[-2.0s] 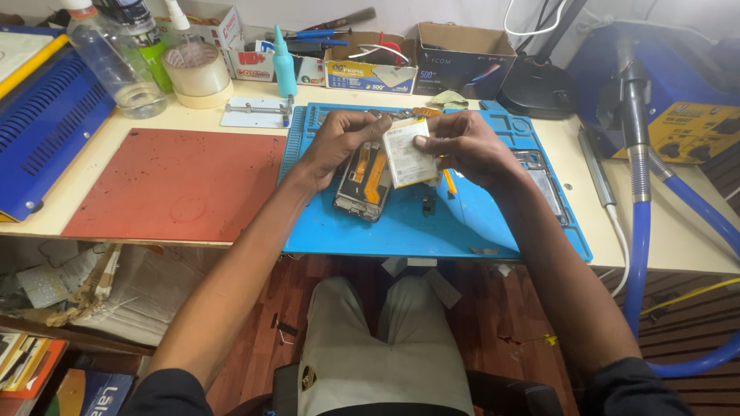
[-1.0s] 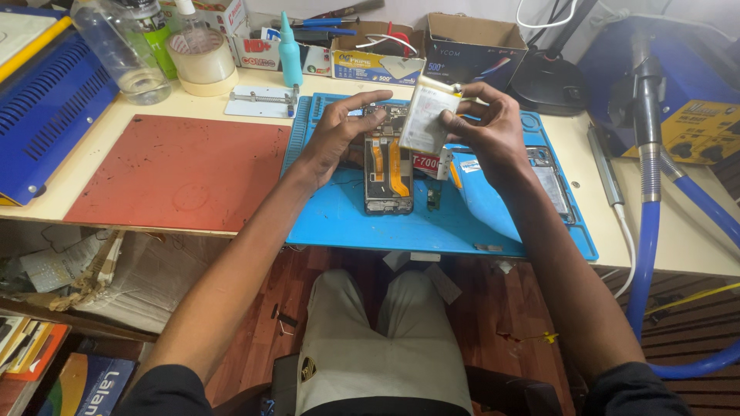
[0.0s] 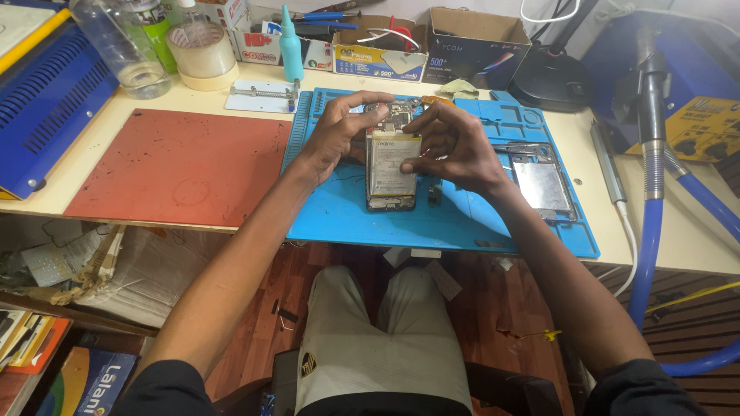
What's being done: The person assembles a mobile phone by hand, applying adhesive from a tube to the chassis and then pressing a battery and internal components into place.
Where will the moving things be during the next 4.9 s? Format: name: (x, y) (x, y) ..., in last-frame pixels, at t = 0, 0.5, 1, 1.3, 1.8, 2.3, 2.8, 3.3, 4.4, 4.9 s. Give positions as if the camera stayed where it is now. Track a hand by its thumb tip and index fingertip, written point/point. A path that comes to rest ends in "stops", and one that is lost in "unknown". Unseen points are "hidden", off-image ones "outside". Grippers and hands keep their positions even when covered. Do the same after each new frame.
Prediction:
open phone chassis: (392, 156) (392, 157) (392, 155) (393, 155) (396, 149) (403, 145) (407, 154) (408, 152) (404, 131) (399, 129)
white phone battery: (393, 165) (392, 166) (392, 166) (393, 165) (397, 160) (405, 156) (407, 165) (408, 163) (407, 144) (402, 141)
left hand: (383, 110)/(393, 103) (383, 109)/(394, 102) (378, 124)/(394, 100) (377, 141)/(393, 96) (378, 140)/(389, 87) (403, 152)/(403, 139) (406, 158)/(405, 143) (405, 164)/(411, 145) (399, 161)/(403, 140) (398, 175)/(406, 151)
right hand: (405, 169)/(410, 132) (401, 171)/(405, 130) (402, 170)/(406, 132) (403, 171)/(408, 130) (404, 162)/(424, 90) (409, 158)/(426, 83) (420, 146)/(426, 140) (420, 139)/(420, 135) (417, 167)/(414, 119) (422, 182)/(416, 150)

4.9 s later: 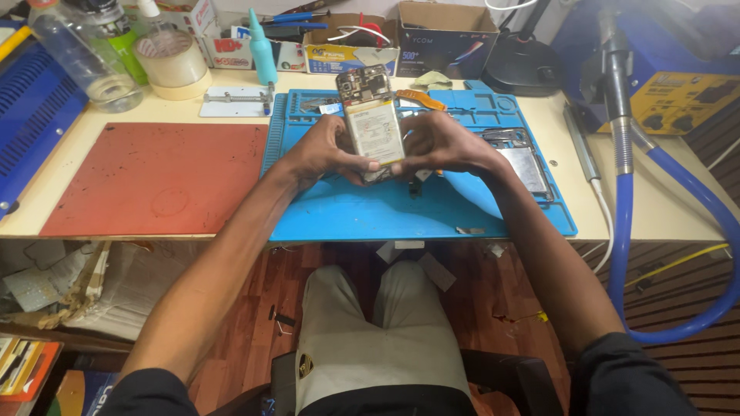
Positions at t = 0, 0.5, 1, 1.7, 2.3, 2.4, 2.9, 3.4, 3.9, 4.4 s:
open phone chassis: (372, 124) (372, 123) (377, 132) (378, 155) stops
white phone battery: (376, 135) (375, 133) (379, 142) (378, 166) stops
left hand: (374, 169)/(381, 145) (375, 168)/(381, 143) (373, 176)/(383, 152) (376, 157)/(378, 144) (374, 158)/(377, 145) (375, 158)/(378, 145) (377, 144)/(378, 141) (383, 138)/(381, 136) (379, 139)/(378, 136) (386, 140)/(379, 135)
right hand: (399, 175)/(391, 143) (394, 166)/(389, 153) (397, 158)/(396, 152) (398, 136)/(386, 118) (398, 135)/(386, 107) (397, 132)/(388, 104) (395, 139)/(378, 96) (392, 134)/(379, 96) (389, 134)/(381, 98) (398, 131)/(388, 102)

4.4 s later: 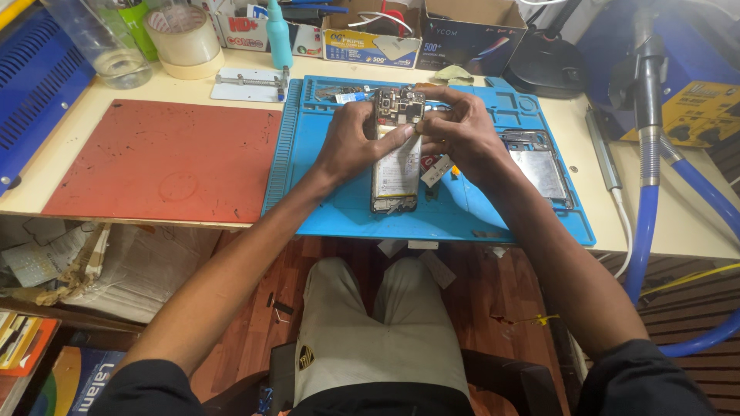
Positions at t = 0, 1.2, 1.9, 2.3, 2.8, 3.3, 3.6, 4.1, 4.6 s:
open phone chassis: (397, 150) (399, 161) (399, 171) (398, 170) (406, 170) stops
white phone battery: (397, 163) (399, 173) (397, 183) (396, 183) (405, 180) stops
left hand: (408, 133)/(400, 127) (398, 125)/(402, 138) (402, 136)/(407, 147) (402, 137)/(405, 149) (388, 118)/(405, 137) (382, 112)/(394, 126) (385, 114)/(404, 132) (406, 142)/(409, 148) (407, 141)/(411, 146)
right hand: (422, 125)/(412, 93) (431, 126)/(421, 114) (425, 119)/(416, 118) (423, 122)/(413, 113) (419, 134)/(413, 124) (415, 134)/(413, 123) (416, 136)/(411, 130) (423, 118)/(414, 120) (422, 115)/(415, 119)

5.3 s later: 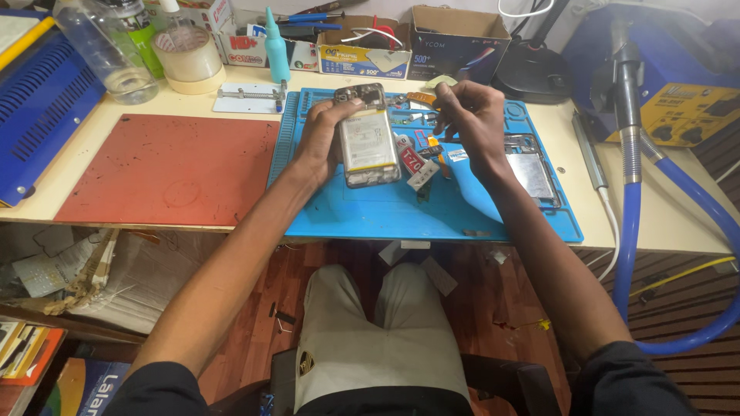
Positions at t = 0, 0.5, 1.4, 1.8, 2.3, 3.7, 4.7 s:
open phone chassis: (367, 135) (365, 135) (393, 147) (377, 186) (346, 136) (364, 164) (357, 150)
white phone battery: (368, 141) (368, 140) (405, 143) (388, 181) (346, 125) (374, 156) (354, 158)
red and white adhesive tube: (412, 159) (412, 159) (412, 159) (412, 159) (412, 159) hidden (463, 156)
small metal phone component: hidden (427, 100) (434, 109) (408, 124) (400, 142) (402, 119) hidden
left hand: (354, 103)/(362, 110) (351, 101)/(353, 103) (310, 65)/(383, 89) (390, 178)/(411, 127) (349, 109)/(364, 83) (379, 133)/(392, 125) (354, 128)/(362, 110)
right hand: (439, 88)/(438, 110) (431, 101)/(429, 115) (436, 115)/(419, 90) (408, 132)/(395, 125) (399, 153)/(409, 120) (431, 89)/(403, 94) (394, 155)/(390, 142)

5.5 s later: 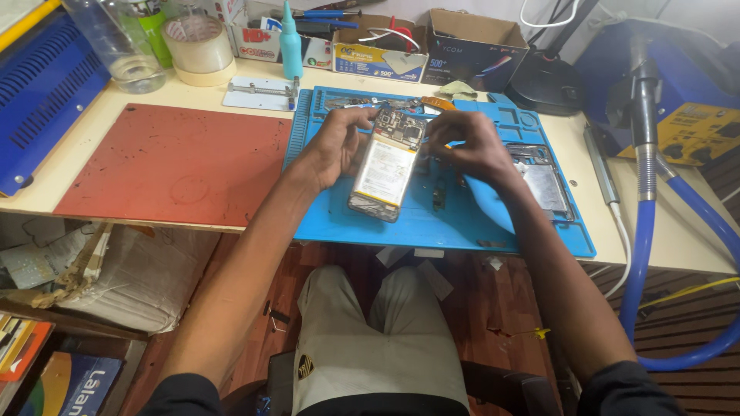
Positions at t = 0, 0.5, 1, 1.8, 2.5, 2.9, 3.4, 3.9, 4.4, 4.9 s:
open phone chassis: (387, 165) (402, 169) (405, 173) stops
white phone battery: (384, 172) (399, 178) (404, 183) stops
small metal phone component: hidden (423, 134) (417, 136) (408, 143) stops
left hand: (368, 121)/(389, 118) (384, 135)/(401, 125) (388, 146)/(406, 124) (389, 145)/(407, 121) (389, 135)/(405, 120) (391, 138)/(407, 122) (391, 137)/(400, 115) (394, 141)/(400, 117) (393, 141)/(405, 120) (396, 142)/(410, 123)
right hand: (436, 152)/(431, 138) (430, 141)/(432, 111) (424, 141)/(422, 125) (413, 145)/(416, 137) (413, 147)/(414, 143) (410, 149)/(412, 144) (411, 147)/(415, 144) (410, 149)/(413, 144) stops

